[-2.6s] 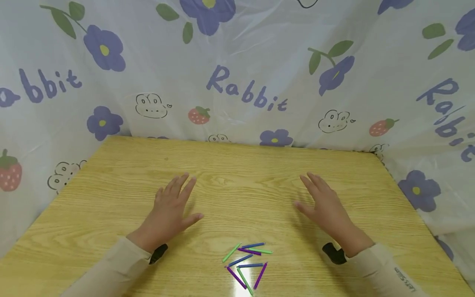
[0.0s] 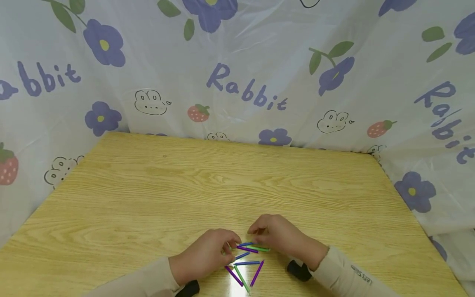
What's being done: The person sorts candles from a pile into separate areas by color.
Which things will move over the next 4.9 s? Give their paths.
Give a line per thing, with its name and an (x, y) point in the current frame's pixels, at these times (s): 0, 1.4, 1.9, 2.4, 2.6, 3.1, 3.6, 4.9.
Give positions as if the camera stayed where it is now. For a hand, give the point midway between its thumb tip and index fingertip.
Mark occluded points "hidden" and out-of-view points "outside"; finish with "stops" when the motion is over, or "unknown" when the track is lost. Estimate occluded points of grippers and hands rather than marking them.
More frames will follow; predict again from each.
blue candle: (239, 257) (239, 258) (239, 259) (239, 259) (240, 259) (240, 256) (237, 240) (222, 191)
left hand: (231, 251) (229, 256) (226, 258) (228, 258) (229, 259) (230, 258) (225, 241) (213, 195)

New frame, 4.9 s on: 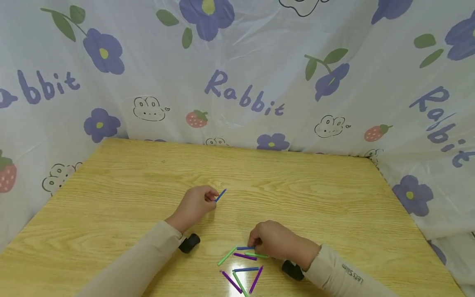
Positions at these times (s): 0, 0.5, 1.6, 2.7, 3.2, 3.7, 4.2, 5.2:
blue candle: (220, 196) (222, 185) (233, 168) (239, 168) (244, 172) stops
left hand: (211, 200) (214, 189) (225, 171) (230, 171) (234, 173) stops

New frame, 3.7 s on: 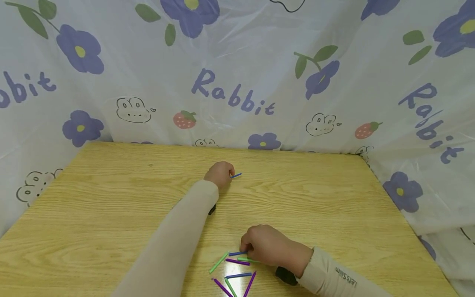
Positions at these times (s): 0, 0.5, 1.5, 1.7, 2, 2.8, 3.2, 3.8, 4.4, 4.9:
left hand: (226, 177) (226, 178) (224, 176) (224, 176) (223, 174) (226, 163) (221, 169) (221, 185) (223, 208) (224, 224)

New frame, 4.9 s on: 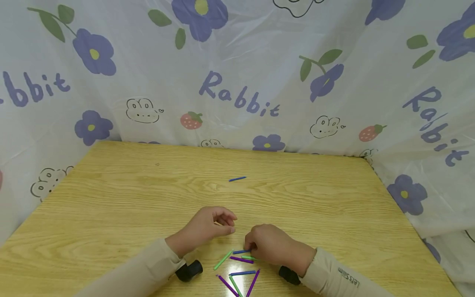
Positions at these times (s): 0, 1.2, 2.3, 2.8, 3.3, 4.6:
left hand: (230, 222) (237, 261) (234, 269) (234, 268) (233, 269) (229, 270)

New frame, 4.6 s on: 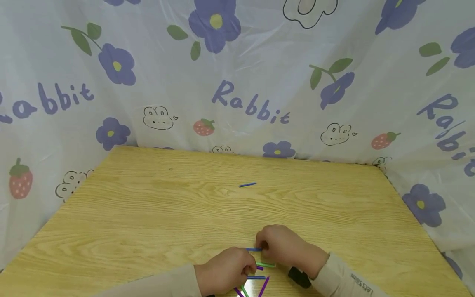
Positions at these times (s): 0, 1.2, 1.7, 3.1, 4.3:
blue candle: (253, 249) (257, 209) (253, 202) (250, 189) (247, 189)
right hand: (255, 249) (257, 209) (253, 203) (249, 189) (246, 188)

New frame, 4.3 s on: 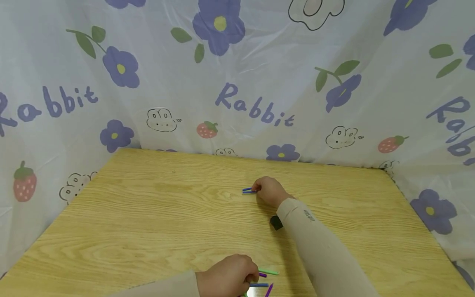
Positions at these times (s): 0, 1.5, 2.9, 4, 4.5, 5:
right hand: (250, 191) (251, 190) (254, 191) (256, 207) (257, 218) (261, 233)

